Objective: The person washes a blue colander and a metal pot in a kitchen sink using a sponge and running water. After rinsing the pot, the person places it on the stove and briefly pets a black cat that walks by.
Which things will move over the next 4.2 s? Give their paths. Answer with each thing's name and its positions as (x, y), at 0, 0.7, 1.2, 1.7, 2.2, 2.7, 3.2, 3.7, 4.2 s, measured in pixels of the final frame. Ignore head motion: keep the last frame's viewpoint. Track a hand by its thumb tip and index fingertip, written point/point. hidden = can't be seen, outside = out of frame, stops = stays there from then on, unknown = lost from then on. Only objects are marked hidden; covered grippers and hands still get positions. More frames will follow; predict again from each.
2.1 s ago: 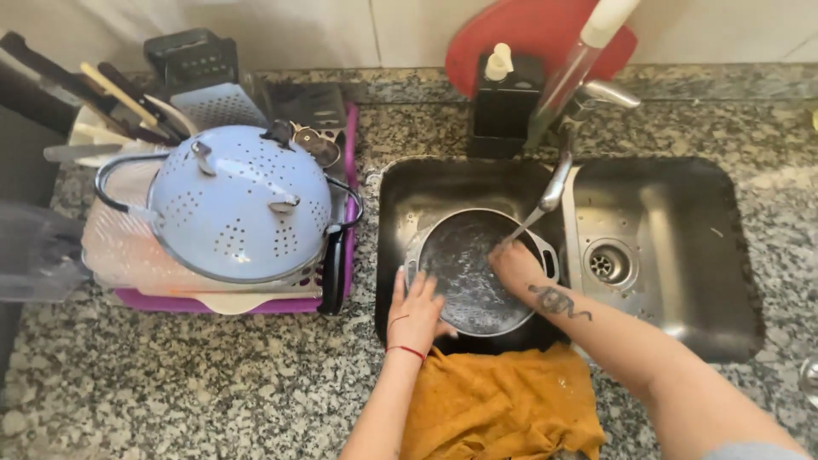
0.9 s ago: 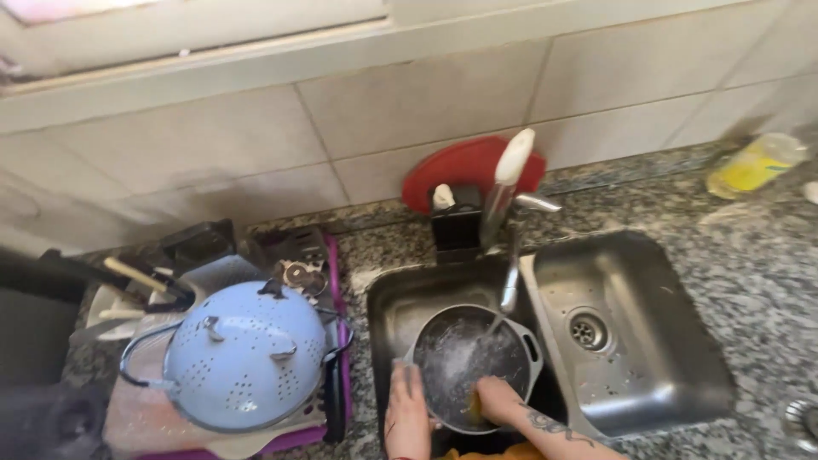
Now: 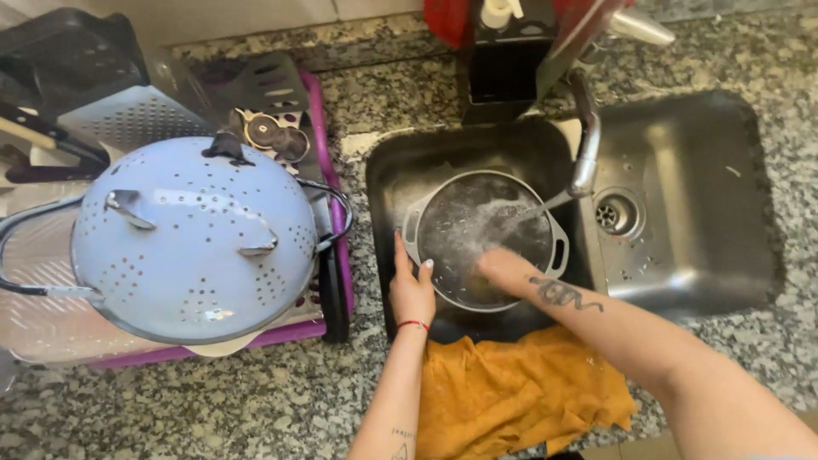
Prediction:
black metal pot with two handles: (484, 240) (482, 241) (482, 241) (484, 240) (492, 270) (480, 219) (557, 220) (517, 267) (557, 258)
yellow sponge: hidden hidden (491, 223) (508, 238) (529, 259) (587, 234) (587, 234) hidden hidden
left hand: (428, 264)/(396, 233) (428, 266)/(396, 235) (430, 267)/(397, 235) (428, 255)/(405, 237) (442, 252)/(434, 255) (499, 244)/(484, 278) (592, 266)/(567, 318) (423, 263)/(416, 283) (466, 277)/(444, 249)
right hand: (482, 281)/(482, 270) (445, 233)/(443, 234) (508, 213)/(508, 216) (468, 274)/(467, 277) (524, 264)/(518, 245) (546, 240)/(530, 240) (504, 192)/(499, 180) (588, 242)/(585, 204) (651, 241)/(651, 205)

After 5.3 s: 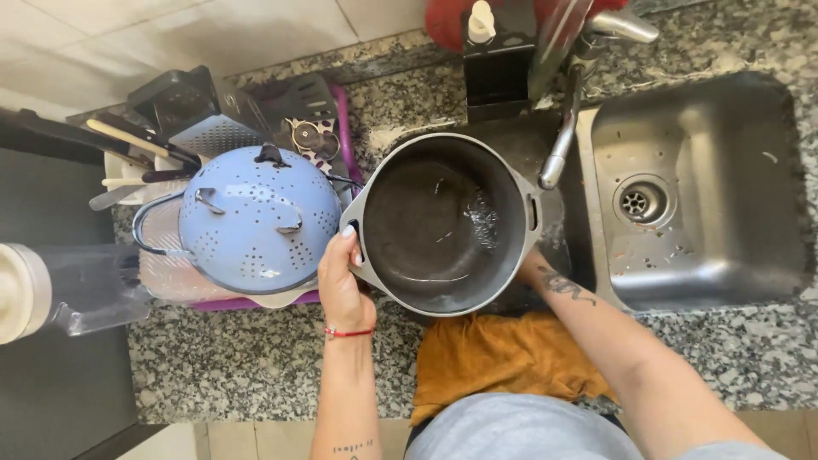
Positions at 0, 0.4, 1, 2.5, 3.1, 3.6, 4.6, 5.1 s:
black metal pot with two handles: (442, 225) (454, 226) (451, 230) (486, 236) (492, 238) stops
left hand: (343, 230)/(347, 264) (367, 227)/(368, 263) (377, 232)/(378, 265) (434, 219)/(430, 236) (434, 223)/(430, 241) stops
right hand: (500, 245)/(495, 228) (503, 246)/(499, 238) (543, 292)/(529, 264) (467, 239)/(466, 236) (459, 247)/(462, 242) (460, 244)/(462, 237) (458, 244)/(460, 236) (457, 250)/(459, 242)

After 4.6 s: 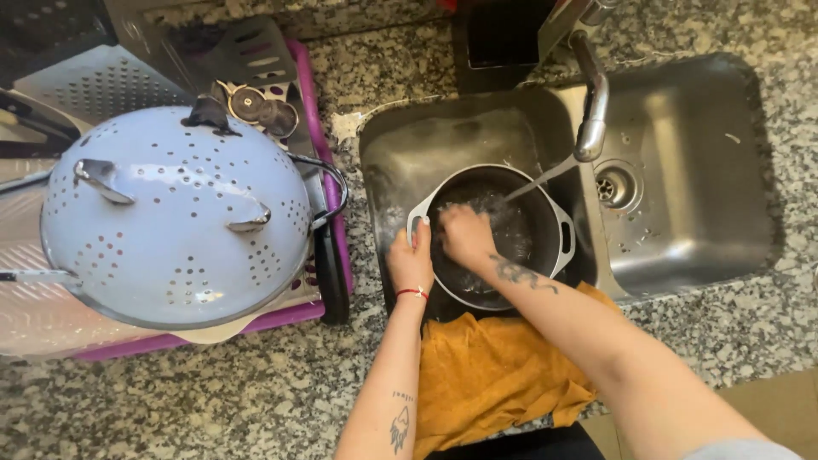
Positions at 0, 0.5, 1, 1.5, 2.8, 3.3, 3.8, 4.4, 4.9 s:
right hand: (443, 242)/(445, 233) (443, 249)/(445, 240) (447, 263)/(446, 256) (450, 220)/(453, 219) (447, 225)/(453, 219) (441, 235)/(448, 228) (451, 224)/(457, 218) (440, 265)/(442, 259) (460, 235)/(459, 231)

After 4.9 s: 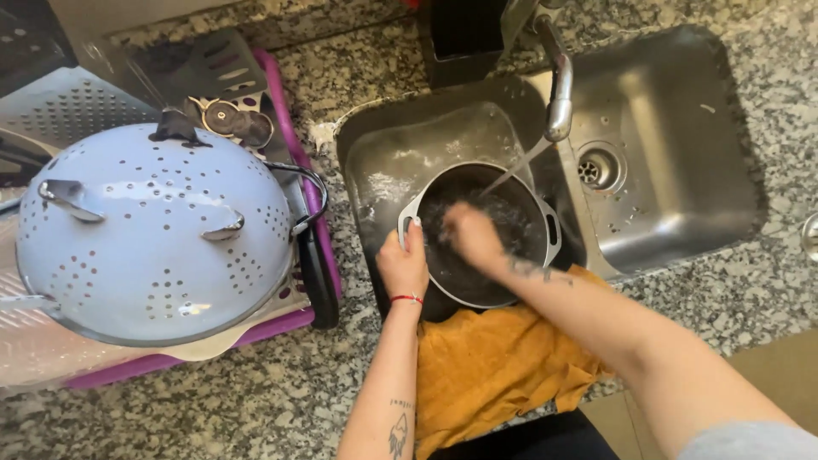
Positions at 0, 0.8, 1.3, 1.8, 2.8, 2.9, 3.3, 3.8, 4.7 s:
black metal pot with two handles: (481, 235) (481, 230) (484, 235) (496, 238) (478, 235) (473, 229) (506, 205) (526, 218) (504, 215)
left hand: (413, 224)/(411, 246) (413, 223)/(411, 247) (415, 223)/(413, 247) (488, 215)/(476, 251) (444, 190)/(428, 208) (408, 192)/(400, 212) (421, 207)/(436, 220) (434, 212)/(444, 218) (509, 175)/(480, 210)
right hand: (450, 232)/(448, 228) (436, 236)/(427, 231) (478, 195)/(479, 198) (521, 222)/(530, 182) (510, 180)/(490, 195) (515, 169)/(498, 186) (595, 120)/(580, 129) (656, 148)/(640, 153) (518, 136)/(514, 120)

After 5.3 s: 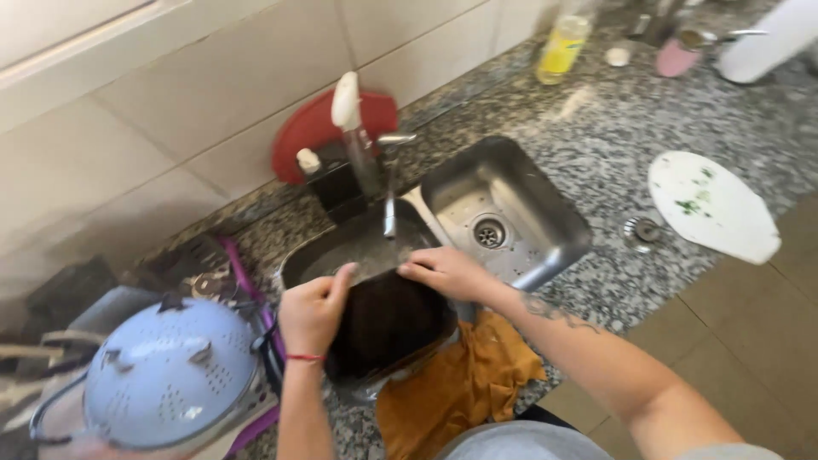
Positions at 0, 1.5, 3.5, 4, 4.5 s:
black metal pot with two handles: (387, 322) outside outside hidden hidden
left hand: (351, 271)/(341, 302) (742, 201)/(733, 174) outside outside outside
right hand: (400, 268)/(408, 279) outside unknown

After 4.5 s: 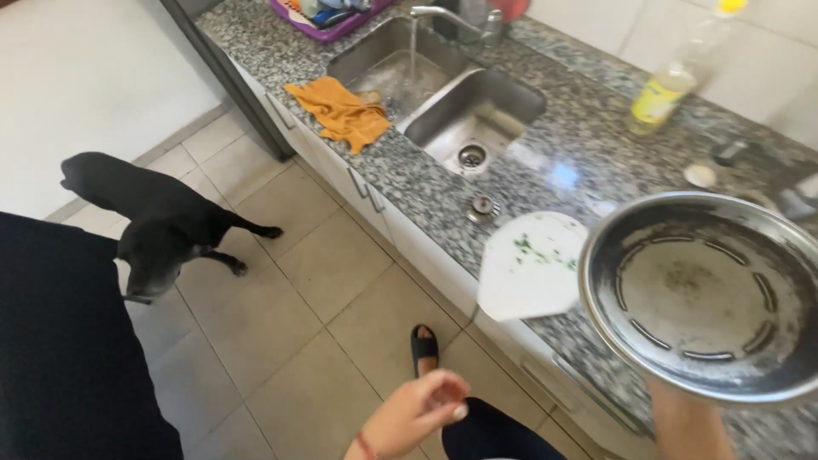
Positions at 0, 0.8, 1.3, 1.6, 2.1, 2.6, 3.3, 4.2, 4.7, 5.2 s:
yellow sponge: hidden hidden hidden hidden hidden (391, 73) hidden hidden hidden (403, 58)
dark pot lid with metal underside: hidden (325, 22) outside outside (388, 32) (378, 4) (395, 33) (395, 47) (391, 41) (372, 7)
left hand: (466, 408)/(469, 394) (295, 30)/(296, 21) outside outside (367, 29)/(378, 19) (358, 7)/outside (383, 18)/(384, 40) (369, 17)/(372, 30) (353, 51)/(359, 50) outside/(356, 8)

